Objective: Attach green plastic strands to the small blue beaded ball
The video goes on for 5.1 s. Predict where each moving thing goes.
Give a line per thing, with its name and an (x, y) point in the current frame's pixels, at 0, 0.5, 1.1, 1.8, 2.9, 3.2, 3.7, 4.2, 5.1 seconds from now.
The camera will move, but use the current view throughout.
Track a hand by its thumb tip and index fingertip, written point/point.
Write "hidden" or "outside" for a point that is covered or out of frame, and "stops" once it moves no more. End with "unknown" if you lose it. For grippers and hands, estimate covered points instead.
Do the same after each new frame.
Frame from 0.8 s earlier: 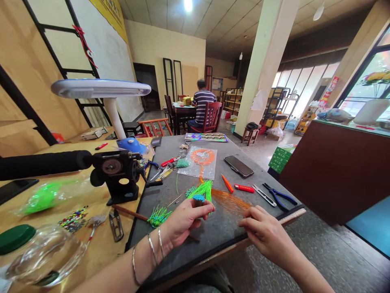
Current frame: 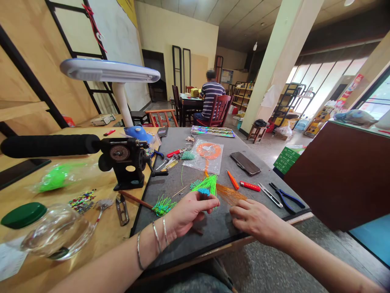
small blue beaded ball: (204, 193) (199, 187) (203, 190) (203, 190) (192, 181) stops
left hand: (222, 202)/(217, 205) (218, 195)/(216, 198) (222, 197)/(220, 200) (219, 197)/(215, 199) (205, 184)/(203, 183) stops
right hand: (236, 225)/(240, 229) (232, 206)/(234, 210) (222, 187)/(220, 188) (228, 178)/(227, 179) (202, 191)/(203, 199) stops

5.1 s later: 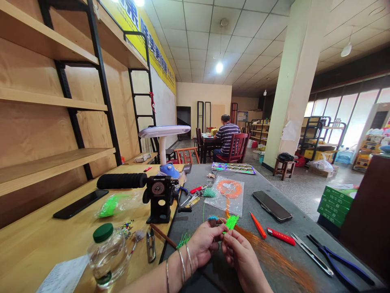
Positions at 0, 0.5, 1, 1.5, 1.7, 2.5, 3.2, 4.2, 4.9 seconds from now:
silver thread snips: (313, 255) (313, 255) (313, 255) (313, 255) (313, 255) (313, 255) (313, 255) (246, 233) (229, 231)
right hand: (223, 233)/(224, 241) (224, 232)/(224, 241) (224, 233)/(224, 241) (225, 232)/(225, 240) (225, 233)/(226, 241) (225, 233)/(227, 240) (230, 259)/(225, 257) (247, 237)/(244, 237) (224, 235)/(225, 238)

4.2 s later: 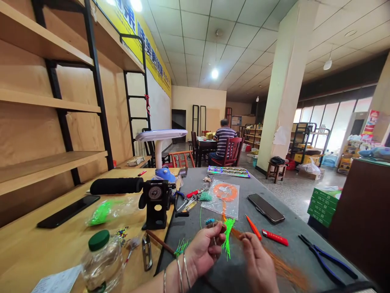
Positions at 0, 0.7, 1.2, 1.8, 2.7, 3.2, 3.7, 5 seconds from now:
small blue beaded ball: (210, 223) (212, 224) (212, 225) (212, 225) (207, 218) (205, 214) stops
red lighter: (275, 238) (275, 238) (275, 238) (275, 238) (268, 231) (227, 233) (227, 236) (224, 237)
silver thread snips: (243, 234) (227, 233) (227, 233) (268, 218) (298, 244) stops
left hand: (221, 223)/(223, 228) (221, 225)/(223, 229) (222, 227)/(225, 231) (223, 228)/(223, 230) (220, 224)/(218, 224) (219, 218)/(217, 219) stops
right hand: (244, 239)/(240, 239) (222, 238)/(222, 242) (225, 238)/(224, 243) (266, 222)/(270, 230) (266, 224)/(264, 225) (224, 231)/(222, 235) (224, 221)/(222, 241) (222, 223)/(221, 238)

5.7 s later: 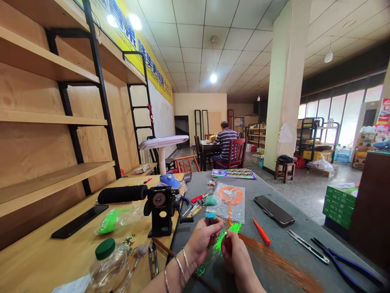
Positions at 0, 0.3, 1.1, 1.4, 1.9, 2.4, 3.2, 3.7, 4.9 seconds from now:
small blue beaded ball: (210, 217) (210, 217) (210, 221) (211, 221) (213, 223) (219, 230) (220, 231) (221, 232) (216, 227)
red lighter: (228, 242) (229, 242) (267, 241) (283, 240) (289, 245) stops
left hand: (226, 223)/(223, 224) (226, 223)/(223, 224) (220, 222)/(221, 225) (221, 224)/(222, 227) (224, 228)/(224, 230) (234, 242)/(233, 244) (235, 244)/(235, 246) (237, 241)/(235, 245) (231, 235)/(229, 237)

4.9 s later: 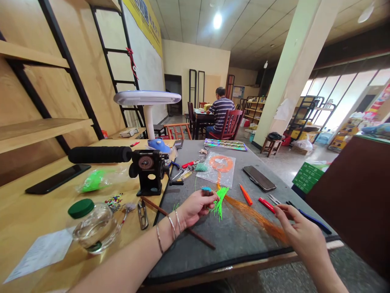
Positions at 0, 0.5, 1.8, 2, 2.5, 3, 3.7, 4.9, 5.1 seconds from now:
small blue beaded ball: (207, 190) (208, 192) (209, 192) (208, 192) (215, 198) (215, 199) (209, 193) (205, 190) (205, 190)
left hand: (221, 198)/(217, 199) (222, 199)/(219, 201) (222, 200)/(219, 202) (222, 199)/(220, 202) (230, 207)/(226, 209) (230, 210)/(224, 211) (223, 200)/(220, 201) (217, 197)/(215, 195) (218, 197)/(214, 195)
right hand: (271, 209)/(271, 210) (250, 226)/(238, 226) (235, 233)/(233, 236) (236, 220)/(234, 225) (228, 199)/(227, 201) (241, 188)/(240, 189) (234, 195)/(235, 201) (212, 202)/(212, 208) (212, 202)/(212, 208)

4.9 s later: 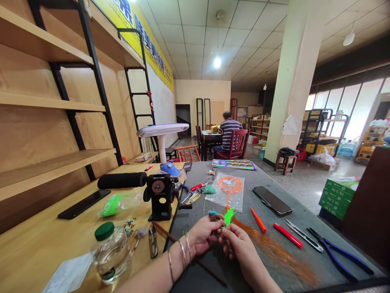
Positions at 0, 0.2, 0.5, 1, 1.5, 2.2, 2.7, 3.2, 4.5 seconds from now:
right hand: (221, 228)/(222, 236) (220, 228)/(221, 235) (220, 228)/(222, 237) (221, 229)/(223, 236) (222, 228)/(223, 237) (223, 226)/(222, 231) (221, 226)/(222, 231) (219, 224)/(222, 231) (221, 223)/(226, 228)

